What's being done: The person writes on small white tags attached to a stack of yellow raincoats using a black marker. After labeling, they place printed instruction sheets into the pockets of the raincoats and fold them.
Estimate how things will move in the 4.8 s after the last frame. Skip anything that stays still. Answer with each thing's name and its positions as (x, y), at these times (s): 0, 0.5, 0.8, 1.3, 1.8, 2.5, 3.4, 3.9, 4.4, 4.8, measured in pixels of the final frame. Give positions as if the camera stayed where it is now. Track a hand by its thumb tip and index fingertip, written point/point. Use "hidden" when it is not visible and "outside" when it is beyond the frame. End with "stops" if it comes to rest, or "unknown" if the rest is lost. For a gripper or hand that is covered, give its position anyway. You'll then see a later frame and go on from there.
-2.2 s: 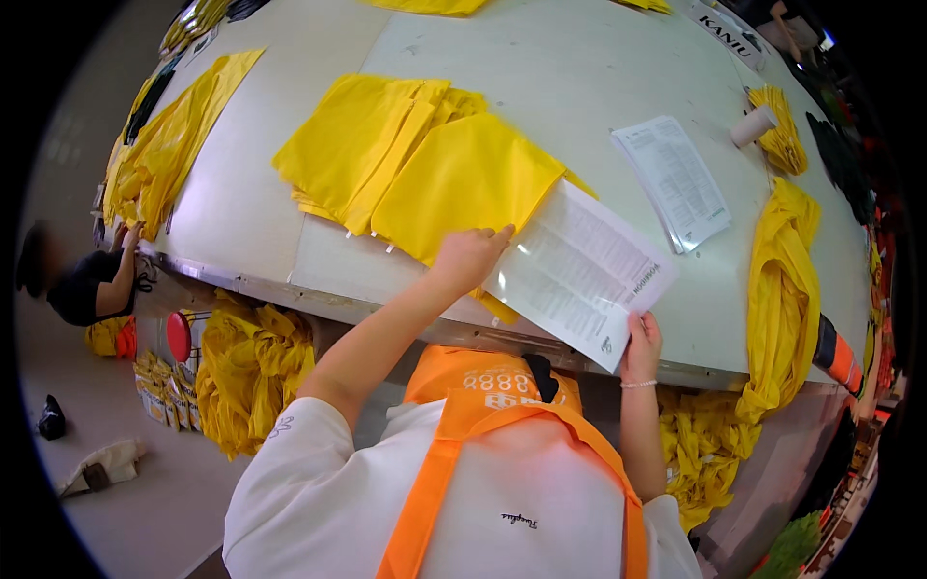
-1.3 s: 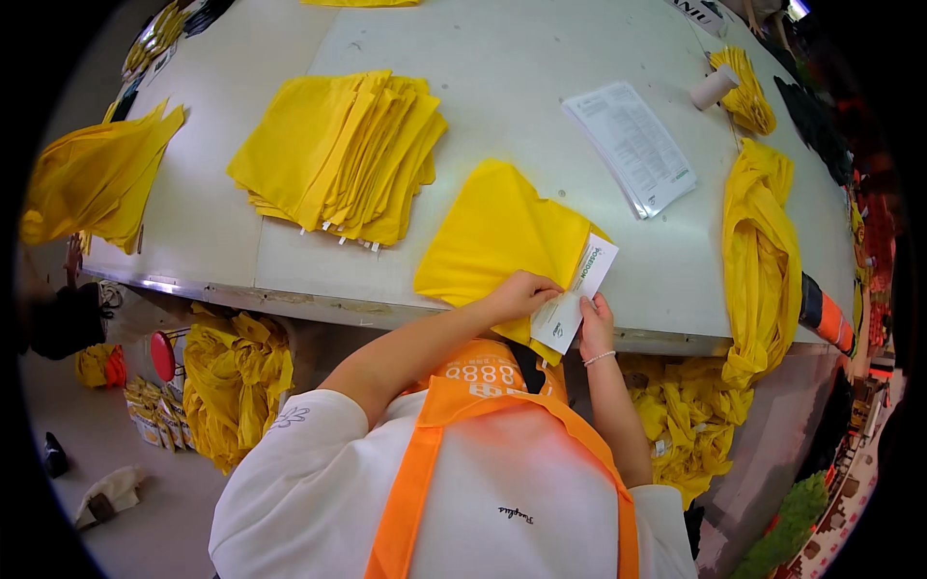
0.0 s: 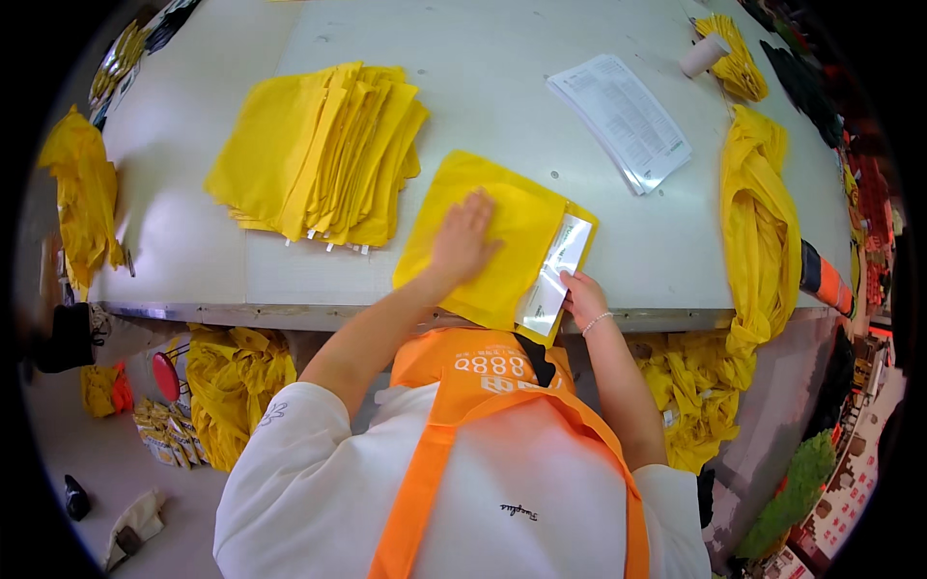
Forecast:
yellow fabric pouch: (492, 243) (484, 240) (486, 241) (491, 235) (491, 232) (520, 236) (490, 46) stops
yellow fabric pouch: hidden hidden hidden hidden hidden hidden hidden (476, 188) (478, 197) (493, 205)
printed instruction sheet: (620, 122) (620, 122) (620, 122) (620, 122) (620, 122) (620, 122) (620, 122) (623, 124) (626, 129) (629, 151)
left hand: (499, 241)/(484, 197) (537, 281)/(537, 234) (531, 285)/(540, 238) (546, 295)/(565, 264) (543, 303)/(567, 246) (478, 244)/(464, 206) (337, 162)/(321, 127) (526, 253)/(509, 221) (494, 230)/(490, 227) (512, 230)/(506, 230)
right hand: (563, 270)/(553, 270) (544, 265)/(535, 260) (565, 279)/(560, 273) (584, 288)/(584, 287) (580, 306)/(576, 303) (561, 282)/(567, 277) (635, 145)/(656, 149) (654, 177)/(658, 190) (677, 176)/(682, 176) (694, 192)/(696, 193)

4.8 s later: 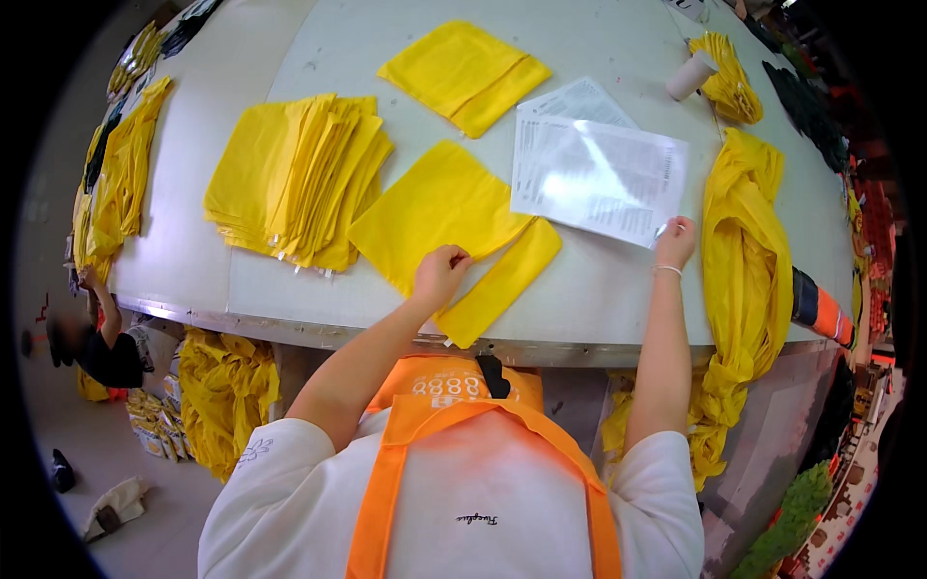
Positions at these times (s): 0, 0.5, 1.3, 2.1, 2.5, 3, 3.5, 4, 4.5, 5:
yellow fabric pouch: (452, 236) (443, 238) (432, 261) (432, 255) (425, 276) (423, 272) (447, 293) (460, 284) (475, 283) (475, 281)
printed instruction sheet: (600, 179) (569, 306) (521, 280) (506, 270) (508, 301) (503, 318) (514, 273) (516, 286) (518, 299) (511, 315)
left hand: (469, 261)/(464, 260) (477, 260)/(473, 261) (490, 276)/(484, 276) (476, 287)/(503, 260) (506, 316)/(523, 291) (501, 338)/(517, 287) (506, 308)/(518, 272) (498, 286)/(513, 255) (526, 288)/(518, 253) (517, 282)/(518, 254)
right hand: (669, 221)/(672, 222) (635, 347)/(638, 345) (526, 307)/(529, 307) (523, 290)/(519, 286) (528, 315)/(528, 312) (526, 348)/(524, 346) (523, 317)/(536, 283) (527, 269)/(550, 248) (549, 281)/(563, 270) (559, 268)/(569, 256)

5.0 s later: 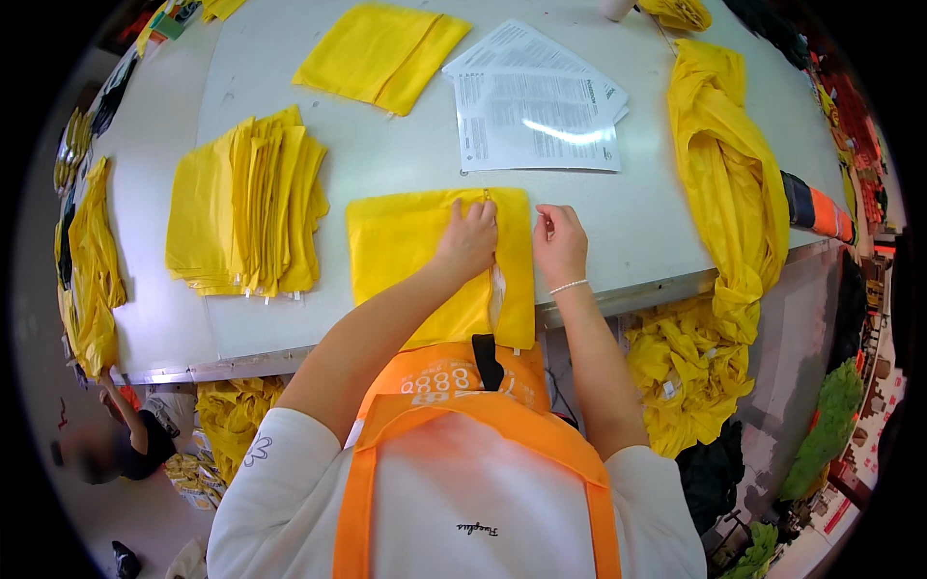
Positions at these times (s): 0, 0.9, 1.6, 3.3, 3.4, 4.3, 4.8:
yellow fabric pouch: (437, 266) (452, 263) (382, 57) stops
yellow fabric pouch: hidden hidden (221, 202) (405, 238) (403, 238) (407, 244) (408, 248)
printed instruction sheet: (537, 123) (537, 123) (537, 123) (508, 252) stops
left hand: (493, 250)/(488, 220) (430, 250)/(431, 241) (271, 225)/(253, 216) (461, 248)/(458, 244) (465, 250)/(463, 246) (467, 254)/(464, 251) (466, 258)/(462, 254)
right hand: (533, 225)/(540, 210) (520, 281)/(526, 271) (445, 66)/(460, 67) (530, 256)/(527, 249) (515, 255)/(513, 248) stops

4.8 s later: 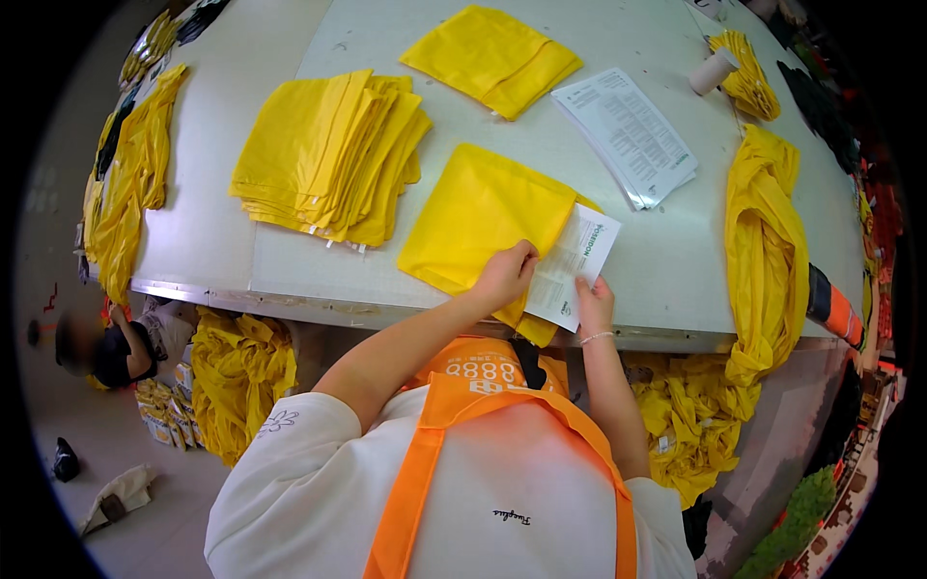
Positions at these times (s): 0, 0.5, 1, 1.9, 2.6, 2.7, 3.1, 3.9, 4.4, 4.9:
yellow fabric pouch: (490, 234) (491, 233) (487, 230) (485, 248) (479, 250) (482, 250) (469, 248) (476, 247) (473, 244) (475, 260)
printed instruction sheet: (572, 266) (571, 268) (561, 268) (552, 259) (566, 257) (570, 257) (538, 259) (541, 265) (541, 253) hidden
left hand: (534, 261)/(531, 257) (542, 261)/(538, 258) (530, 258)/(529, 258) (431, 207)/(413, 197) (416, 190)/(423, 194) (418, 199)/(427, 203) (410, 206)/(416, 208) (535, 273)/(533, 223) (538, 285)/(541, 249) (536, 280)/(540, 234)
right hand: (577, 276)/(575, 269) (570, 276)/(568, 270) (558, 275)/(556, 269) (555, 262)/(549, 263) (568, 265)/(563, 261) (568, 266)/(563, 262) (539, 263)/(534, 263) (533, 277)/(523, 266) (588, 274)/(583, 272) (542, 300)/(541, 274)

